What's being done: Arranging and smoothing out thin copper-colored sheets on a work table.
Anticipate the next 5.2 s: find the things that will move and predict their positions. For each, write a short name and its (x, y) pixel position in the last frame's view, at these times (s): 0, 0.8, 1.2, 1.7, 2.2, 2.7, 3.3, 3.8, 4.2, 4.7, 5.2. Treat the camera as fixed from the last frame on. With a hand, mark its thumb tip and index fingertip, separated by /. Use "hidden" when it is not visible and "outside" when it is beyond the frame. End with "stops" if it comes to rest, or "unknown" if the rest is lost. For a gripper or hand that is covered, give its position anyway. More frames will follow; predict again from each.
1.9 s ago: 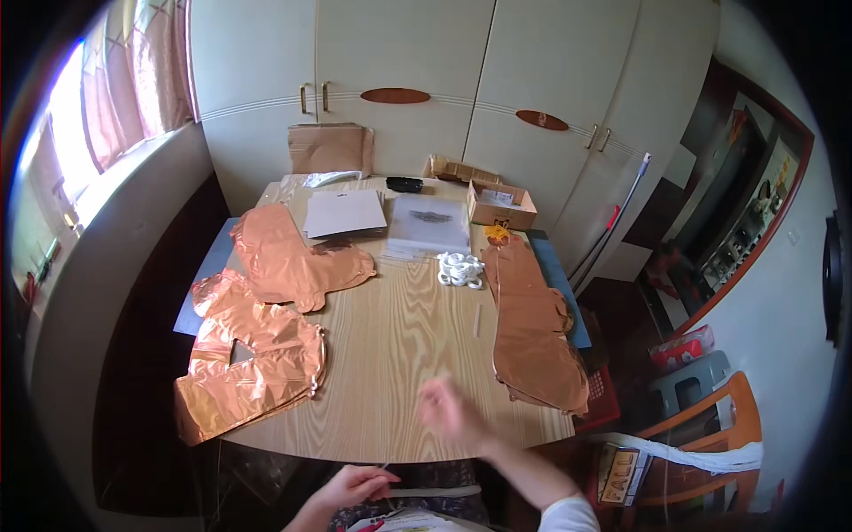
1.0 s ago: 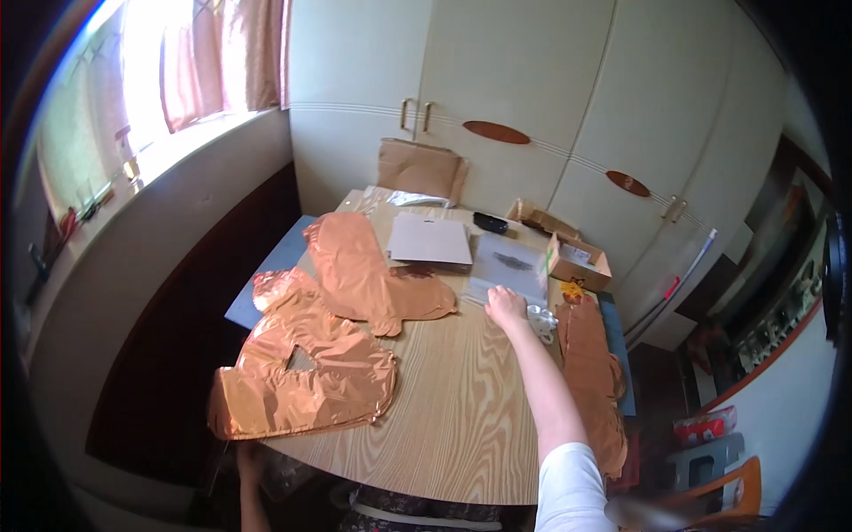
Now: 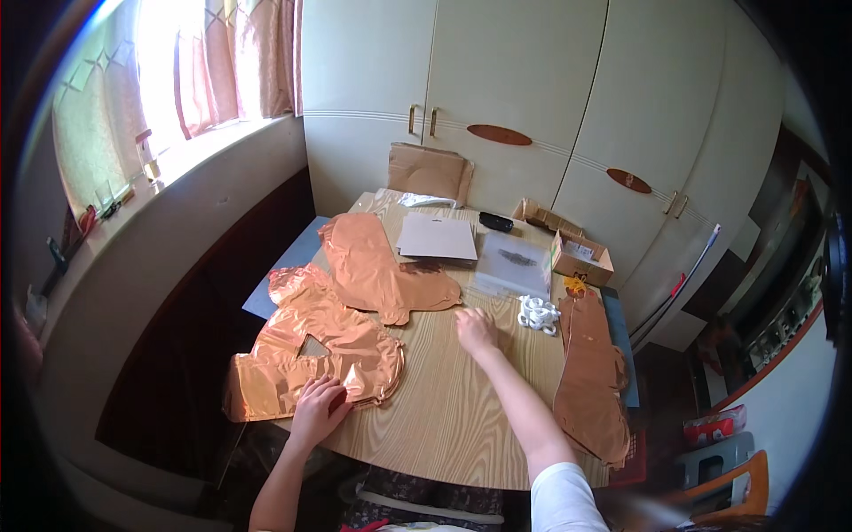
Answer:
copper foil letter A balloon: (337, 354) (339, 346) (336, 340) (328, 342) (241, 300) (160, 245) (370, 463) (406, 370) (443, 387) (490, 403) (511, 403)
left hand: (350, 407)/(343, 388) (340, 394)/(335, 392) (337, 394)/(325, 396) (322, 368)/(320, 377) (187, 295)/(188, 309) (132, 228)/(129, 225) (322, 375)/(321, 365) (359, 274)/(355, 275) (397, 316)/(390, 315) (444, 420)/(453, 386) (445, 430)/(454, 393)
right hand: (458, 321)/(457, 314) (475, 304)/(474, 297) (380, 393)/(374, 381) (376, 397)/(372, 388) (375, 404)/(367, 382) (371, 406)/(364, 377) (408, 441)/(406, 350) (466, 453)/(451, 414) (479, 451)/(490, 418) (496, 466)/(508, 433) (543, 468)/(549, 449)

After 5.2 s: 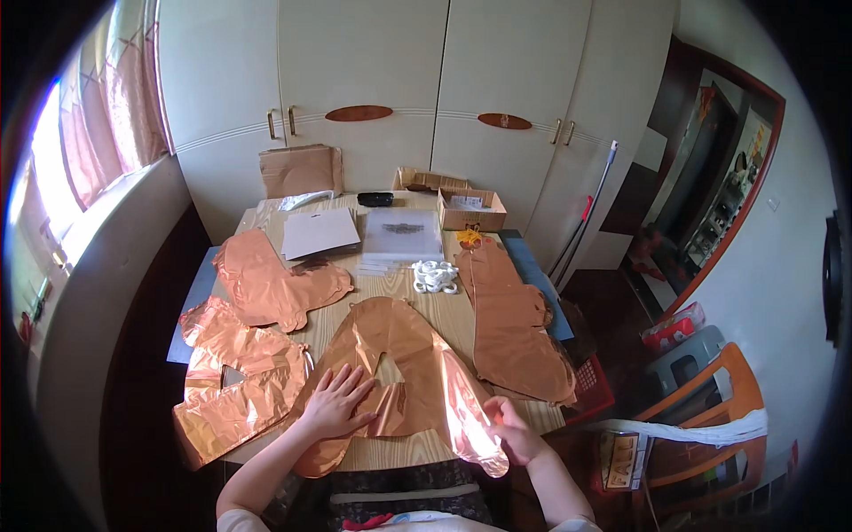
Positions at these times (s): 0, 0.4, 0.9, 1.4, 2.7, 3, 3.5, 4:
copper foil letter A balloon: (397, 376) (409, 368) (420, 358) (427, 366) stops
copper foil letter balloon: (509, 322) (509, 322) (509, 321) (512, 321) (536, 250) (581, 237) (608, 318) (509, 379)
left hand: (376, 416)/(372, 378) (374, 415)/(372, 374) (369, 417)/(368, 377) (397, 391)/(397, 357) (486, 382)/(487, 377) (490, 379)/(490, 377) (495, 349)/(494, 341) (471, 333)/(489, 356)
right hand: (485, 426)/(486, 406) (517, 382)/(522, 361) (503, 389)/(502, 367) (513, 380)/(510, 377) (590, 235)/(591, 239) (646, 218)/(644, 220) (673, 250)/(673, 247) (459, 442)/(444, 437)

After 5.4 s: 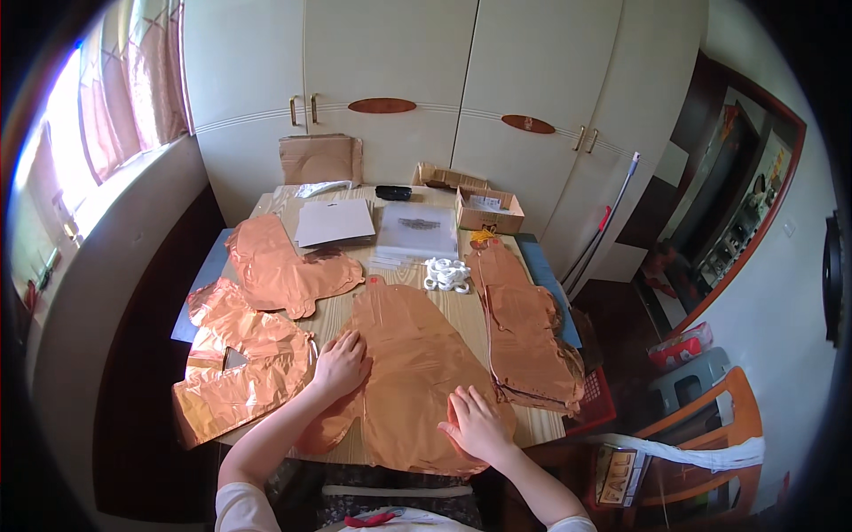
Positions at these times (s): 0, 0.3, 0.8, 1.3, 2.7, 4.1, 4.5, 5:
copper foil letter balloon: (413, 379) (405, 385) (403, 376) (403, 374) (403, 331) stops
copper foil letter L balloon: (282, 270) (282, 270) (282, 270) (282, 270) (271, 266) (265, 260) (264, 259) (257, 244)
left hand: (369, 359)/(364, 342) (363, 370)/(357, 348) (375, 359)/(365, 332) (376, 351)/(366, 324) (251, 311)/(249, 289) (274, 305)/(274, 288) (278, 312)/(275, 301) (282, 297)/(271, 281)
right hand: (439, 426)/(455, 394) (443, 416)/(459, 384) (434, 427)/(450, 391) (433, 425)/(448, 389) (276, 310)/(277, 300) (286, 294)/(290, 289) (285, 295)/(291, 291) (278, 259)/(278, 257)

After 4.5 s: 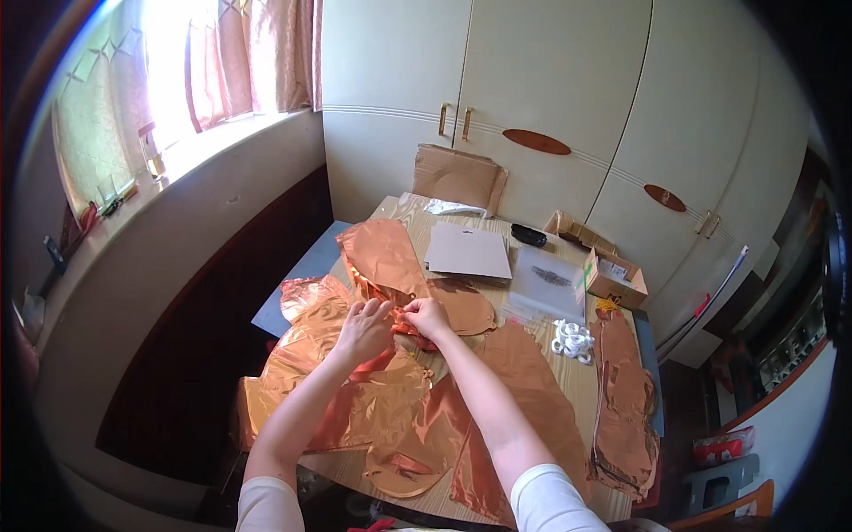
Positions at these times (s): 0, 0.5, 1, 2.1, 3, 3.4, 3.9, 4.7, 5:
copper foil letter L balloon: (395, 277) (395, 260) (433, 203) (536, 423) (519, 438) stops
left hand: (391, 334)/(389, 321) (394, 315)/(385, 295) (401, 317)/(384, 277) (483, 385)/(490, 392) (500, 393)/(499, 382) (487, 407)/(483, 389) (467, 463)/(477, 433) (465, 460)/(464, 432) (465, 459)/(461, 435)
right hand: (399, 315)/(405, 312) (408, 279)/(407, 276) (472, 188)/(471, 184) (499, 497)/(501, 492) (537, 435)/(545, 411) (534, 440)/(546, 414) (533, 444)/(545, 414) (527, 455)/(534, 423) (523, 455)/(532, 426)

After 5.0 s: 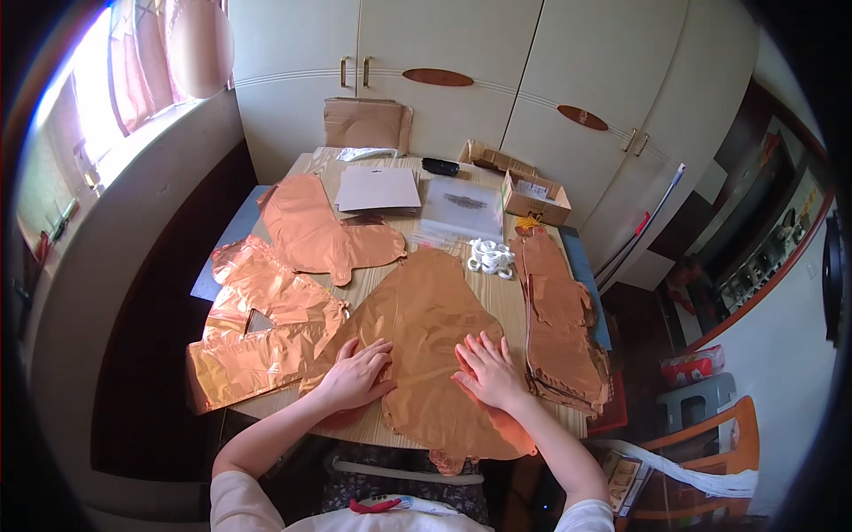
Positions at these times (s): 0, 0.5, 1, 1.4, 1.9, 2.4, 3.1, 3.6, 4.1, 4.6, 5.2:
copper foil letter L balloon: (431, 356) (430, 358) (430, 357) (433, 356) (433, 357) (435, 354) (439, 359) (446, 360) (443, 364) (441, 367) (445, 376)
left hand: (394, 385)/(386, 361) (392, 385)/(386, 361) (390, 386)/(384, 360) (390, 305)/(391, 293) (398, 299)/(399, 282) (402, 303)/(401, 288) (405, 297)/(403, 276) (428, 354)/(441, 325) (431, 355)/(444, 327) (427, 353)/(428, 318) (447, 359)/(463, 332)
right hand: (455, 376)/(460, 345) (449, 375)/(460, 342) (449, 375)/(459, 343) (450, 374)/(458, 342) (451, 376)/(458, 344) (454, 291)/(460, 272) (466, 331)/(479, 304) (468, 330)/(483, 310) (476, 345)/(470, 328) (456, 349)/(456, 318) (458, 361)/(457, 309)

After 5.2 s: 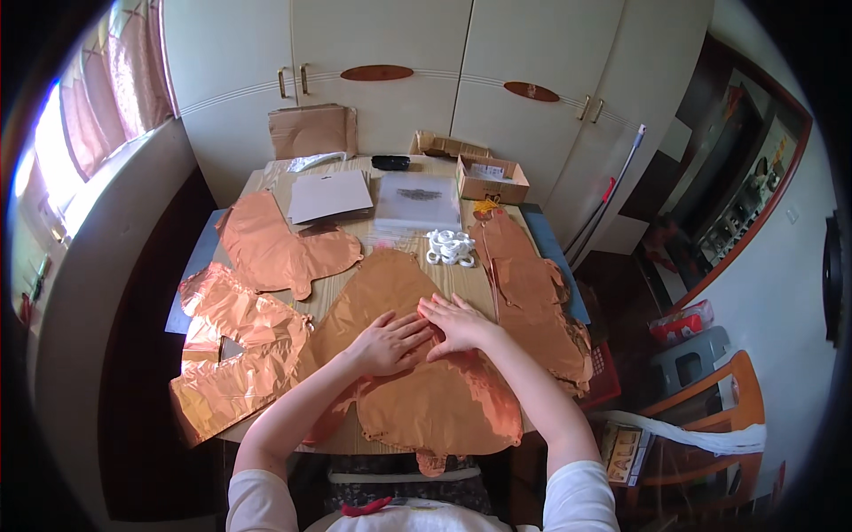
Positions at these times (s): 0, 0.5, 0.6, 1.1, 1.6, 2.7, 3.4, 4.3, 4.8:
copper foil letter L balloon: (419, 375) (415, 381) (416, 380) (414, 381) (419, 382) (402, 385) stops
left hand: (418, 358)/(430, 328) (419, 367)/(431, 330) (418, 367)/(429, 330) (420, 365)/(429, 329) (416, 383)/(430, 329) (418, 380)/(430, 328) unknown
right hand: (431, 359)/(422, 305) (447, 393)/(457, 370) (447, 391)/(458, 371) (452, 392)/(460, 370) (509, 449)/(513, 446) (417, 451)/(415, 445) (425, 424)/(437, 388) (437, 418)/(440, 385) (423, 432)/(428, 392)

